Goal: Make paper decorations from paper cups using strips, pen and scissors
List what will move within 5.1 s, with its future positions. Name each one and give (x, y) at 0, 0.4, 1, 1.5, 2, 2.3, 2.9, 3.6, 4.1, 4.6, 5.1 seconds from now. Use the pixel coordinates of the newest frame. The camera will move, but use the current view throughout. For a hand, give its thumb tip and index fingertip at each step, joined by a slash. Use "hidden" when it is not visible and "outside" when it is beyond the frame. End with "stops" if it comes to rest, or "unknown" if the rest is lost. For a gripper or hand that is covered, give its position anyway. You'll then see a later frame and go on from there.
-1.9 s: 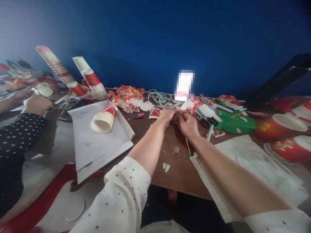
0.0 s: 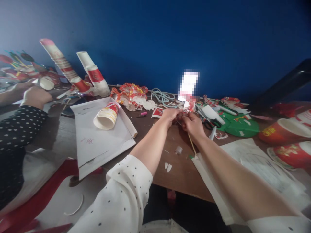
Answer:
red and white paper-cup decoration: (188, 106) (188, 108) (187, 107) (188, 107) (179, 103) (172, 100) (181, 103) (189, 107) (185, 108) stops
thin wooden stick: (190, 138) (192, 136) (192, 136) (192, 133) (191, 132) (192, 132) (186, 122) hidden hidden hidden hidden
right hand: (181, 115)/(182, 117) (182, 116)/(184, 115) (182, 116)/(183, 115) (183, 116)/(183, 115) (180, 121)/(176, 115) (184, 118)/(181, 112) (192, 110)/(196, 100) (192, 108)/(190, 108) (192, 108)/(189, 106) (196, 107)/(191, 107) (193, 110)/(191, 107)

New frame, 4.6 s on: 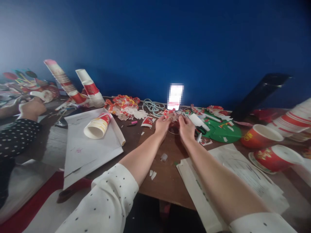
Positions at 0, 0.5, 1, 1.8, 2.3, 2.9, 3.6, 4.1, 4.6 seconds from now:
right hand: (180, 115)/(177, 116) (178, 118)/(177, 115) (179, 118)/(178, 114) (181, 115)/(179, 113) (178, 117)/(177, 112) (177, 118)/(177, 113) (178, 117)/(179, 114) (174, 117)/(178, 113) (181, 117)/(179, 116)

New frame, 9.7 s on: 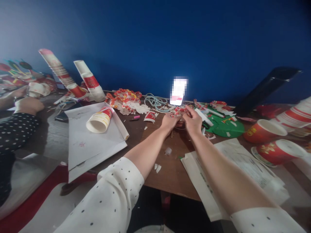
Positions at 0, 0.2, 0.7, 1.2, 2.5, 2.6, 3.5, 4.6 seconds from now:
red and white paper-cup decoration: (180, 114) (180, 114) (180, 115) (180, 116) (177, 118) stops
thin wooden stick: (173, 131) (172, 131) (172, 131) (158, 125) (155, 123) stops
left hand: (182, 116)/(181, 116) (182, 117)/(181, 116) (182, 118)/(181, 116) (180, 112)/(171, 108) (175, 114)/(175, 113) (175, 114)/(175, 113) (175, 117)/(176, 115) (175, 118)/(175, 117)
right hand: (182, 112)/(185, 106) (184, 111)/(185, 107) (185, 111)/(185, 107) (185, 113)/(184, 110) (178, 115)/(176, 111) (178, 115)/(175, 112) (179, 116)/(176, 115) (178, 118)/(175, 116)

